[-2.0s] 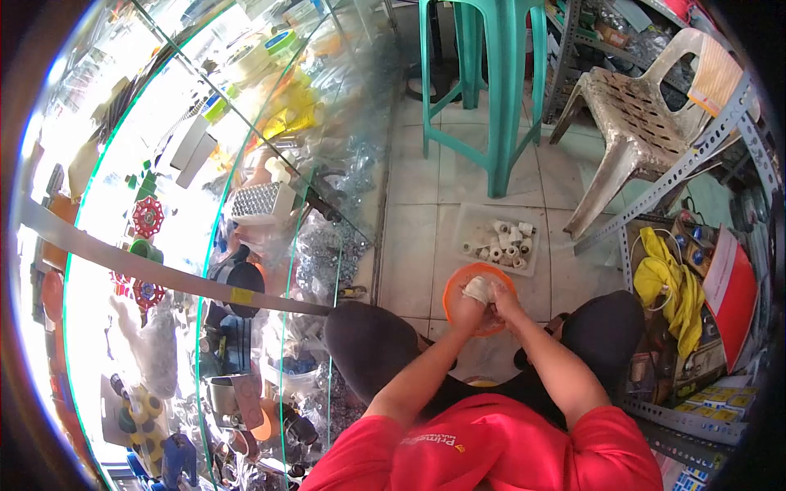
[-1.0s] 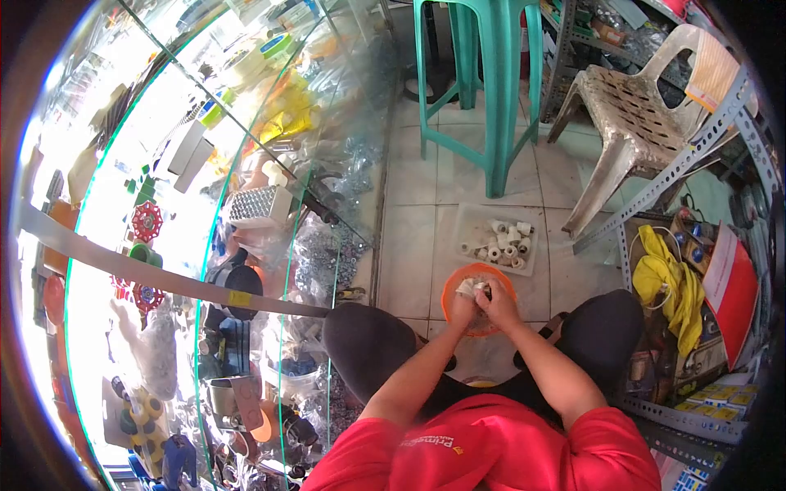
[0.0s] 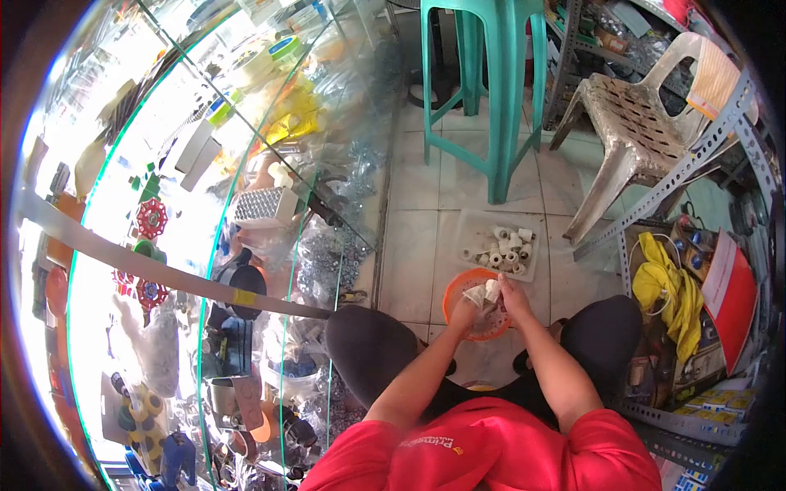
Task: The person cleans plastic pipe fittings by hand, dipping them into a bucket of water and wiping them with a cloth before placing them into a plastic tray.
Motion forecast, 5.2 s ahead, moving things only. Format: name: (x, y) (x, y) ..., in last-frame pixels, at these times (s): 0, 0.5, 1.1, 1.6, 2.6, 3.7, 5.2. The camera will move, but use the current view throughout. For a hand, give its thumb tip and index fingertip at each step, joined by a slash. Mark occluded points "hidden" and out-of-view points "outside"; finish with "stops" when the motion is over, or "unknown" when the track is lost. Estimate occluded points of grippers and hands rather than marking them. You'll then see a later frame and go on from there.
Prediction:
right hand: (496, 278)/(492, 283) (493, 281)/(487, 281) (484, 298)/(484, 286) (488, 295)/(487, 287) (485, 295)/(485, 283) (489, 291)/(491, 275) (511, 275)/(499, 284)

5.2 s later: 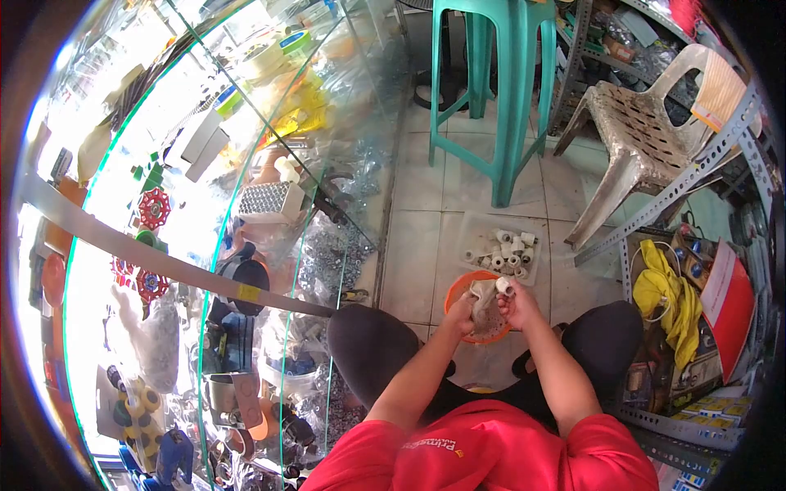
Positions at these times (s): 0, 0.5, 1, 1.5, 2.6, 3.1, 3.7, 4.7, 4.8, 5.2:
off-white wiping cloth: (484, 304) (482, 303) (474, 291) (468, 303) (481, 295) (475, 291) (473, 291) (471, 291) (471, 290) (483, 285)
white plastic pipe fitting: (504, 286) (513, 280) (487, 280) hidden (496, 293) (492, 295) (488, 288) (487, 293) (487, 292) (501, 287)
left hand: (477, 290)/(489, 291) (482, 291)/(493, 293) (470, 286)/(477, 286) (465, 306)/(466, 307) (483, 294)/(487, 290) (480, 296)/(481, 290) (475, 294)/(481, 290) (473, 287)/(481, 289) (471, 288)/(479, 289) (484, 293)/(484, 285)
right hand: (514, 278)/(502, 287) (517, 276)/(509, 281) (492, 291)/(491, 288) (492, 298)/(492, 297) (497, 283)/(495, 290) (498, 282)/(489, 299) (489, 292)/(491, 278) (489, 297)/(487, 283) (486, 299)/(485, 284) (503, 275)/(497, 290)

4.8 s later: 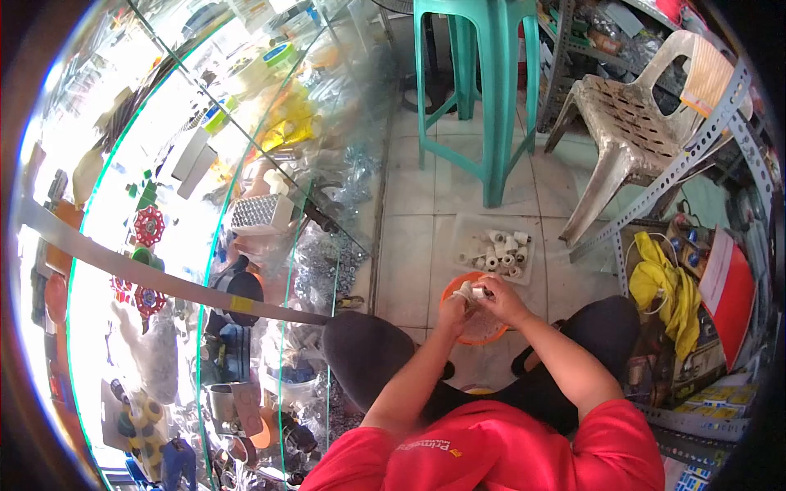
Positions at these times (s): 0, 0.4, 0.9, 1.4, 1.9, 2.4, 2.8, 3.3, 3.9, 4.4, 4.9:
off-white wiping cloth: (464, 292) (476, 287) (459, 292) (471, 291) (470, 292) (473, 294) (473, 296) (478, 303) (470, 291) stops
white plastic pipe fitting: (479, 293) (494, 288) (477, 296) (501, 277) (483, 293) (484, 294) (485, 289) (486, 285) (482, 291) (487, 291) (492, 290)
left hand: (464, 290)/(473, 290) (477, 294)/(477, 286) (458, 287)/(468, 284) (472, 291)/(481, 289) (471, 294)/(471, 294) (471, 296)/(474, 294) (473, 298)/(476, 296) (474, 297)/(483, 300) (473, 293)/(474, 292) (482, 300)/(482, 297) (479, 296)/(484, 291)
right hand: (479, 300)/(477, 285) (496, 276)/(490, 291) (482, 289)/(479, 291) (508, 264)/(500, 280) (490, 287)/(482, 299) (488, 289)/(489, 294) (487, 289)/(496, 287) (488, 283)/(495, 284) (486, 288)/(489, 290) (492, 284)/(486, 299) (498, 280)/(491, 296)

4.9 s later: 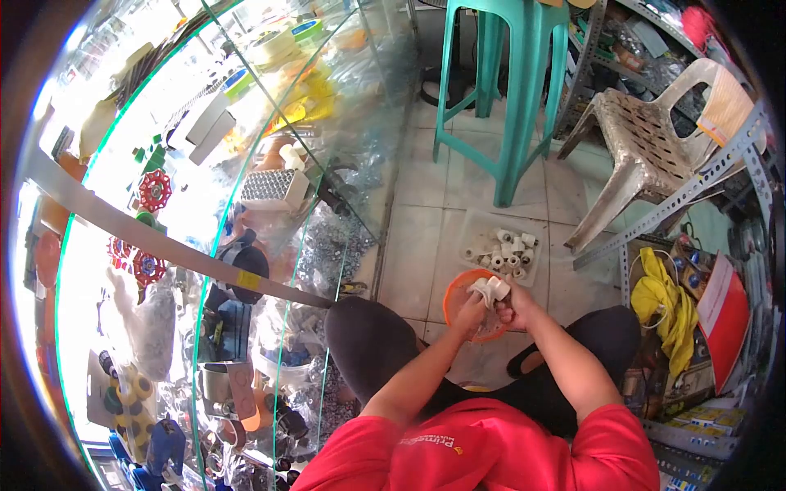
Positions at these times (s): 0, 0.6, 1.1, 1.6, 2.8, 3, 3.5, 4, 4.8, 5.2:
off-white wiping cloth: (480, 291) (472, 289) (467, 296) (461, 302) (465, 290) (461, 291) (474, 294) (472, 299) (479, 295) (471, 321)
white plastic pipe fitting: (497, 288) (490, 288) (486, 294) (479, 241) stops
white plastic pipe fitting: hidden hidden hidden hidden hidden (486, 313) (492, 293) (481, 299) (482, 291) (478, 293)
left hand: (486, 293)/(490, 288) (475, 292)/(472, 292) (470, 295)/(473, 292) (461, 301)/(461, 303) (461, 290)/(462, 283) (463, 291)/(464, 287) (471, 299)/(474, 292) (472, 296)/(478, 294) (480, 293)/(482, 288) (471, 286)/(483, 286)
right hand: (506, 279)/(498, 294) (498, 286)/(487, 291) (481, 298)/(489, 290) (483, 252)/(483, 249) (473, 316)/(473, 313) (489, 308)/(483, 303) (491, 291)/(486, 287) (478, 306)/(490, 298) (490, 292)/(493, 286) (479, 306)/(489, 293)

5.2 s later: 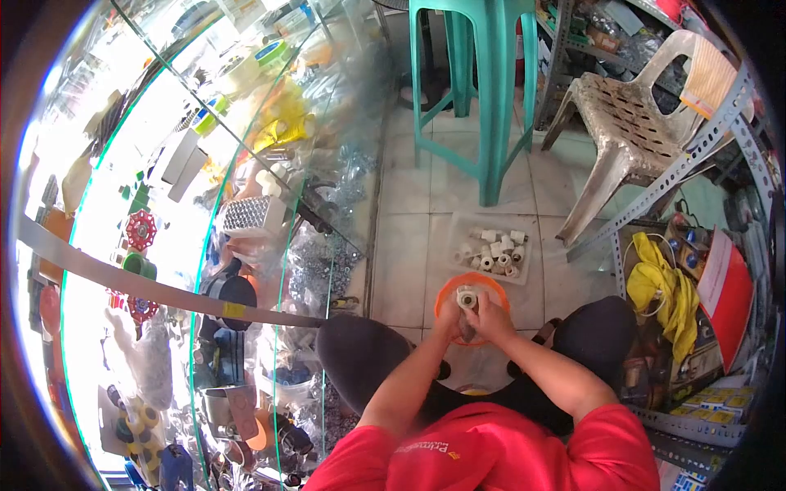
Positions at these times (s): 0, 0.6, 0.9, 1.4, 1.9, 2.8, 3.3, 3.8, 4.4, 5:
off-white wiping cloth: (464, 325) (469, 302) (469, 293) (467, 294) (467, 296) (467, 297) (472, 301) (468, 296) stops
white plastic pipe fitting: (467, 298) (483, 282) (481, 285) (475, 288) (475, 291) (477, 295) (484, 288) (480, 292) (478, 285) (471, 287)
left hand: (461, 290)/(473, 289) (468, 293)/(478, 287) (471, 296)/(472, 288) (472, 298)/(473, 296) (470, 300)/(473, 297) (466, 296)/(473, 295) (478, 299)/(486, 294) (473, 298)/(473, 297) (469, 301)/(474, 294) (459, 289)/(474, 286)
right hand: (469, 311)/(478, 297) (494, 279)/(489, 276) (480, 286)/(486, 281) (480, 288)/(487, 284) (480, 293)/(488, 289) (475, 299)/(482, 293) (496, 279)/(486, 296) (482, 288)/(484, 291) (486, 283)/(479, 292) (475, 292)/(472, 281)

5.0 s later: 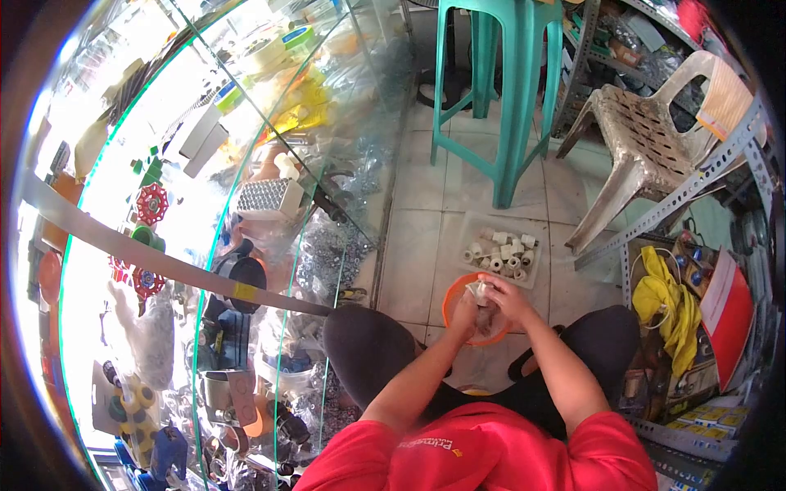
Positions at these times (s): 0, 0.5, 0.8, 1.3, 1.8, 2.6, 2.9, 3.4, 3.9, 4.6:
left hand: (470, 288)/(484, 286) (491, 297)/(493, 289) (471, 294)/(482, 292) (475, 302)/(485, 300) (475, 301)/(478, 295) (476, 296)/(484, 299) (476, 298)/(480, 296) (469, 294)/(471, 291) (473, 306)/(468, 299) (477, 296)/(476, 294)
right hand: (486, 291)/(484, 280) (493, 286)/(499, 288) (490, 293)/(494, 288) (504, 288)/(499, 291) (490, 295)/(485, 292) (485, 306)/(488, 283) (491, 290)/(492, 280) (485, 294)/(484, 284) (492, 292)/(485, 287) (489, 300)/(497, 277)

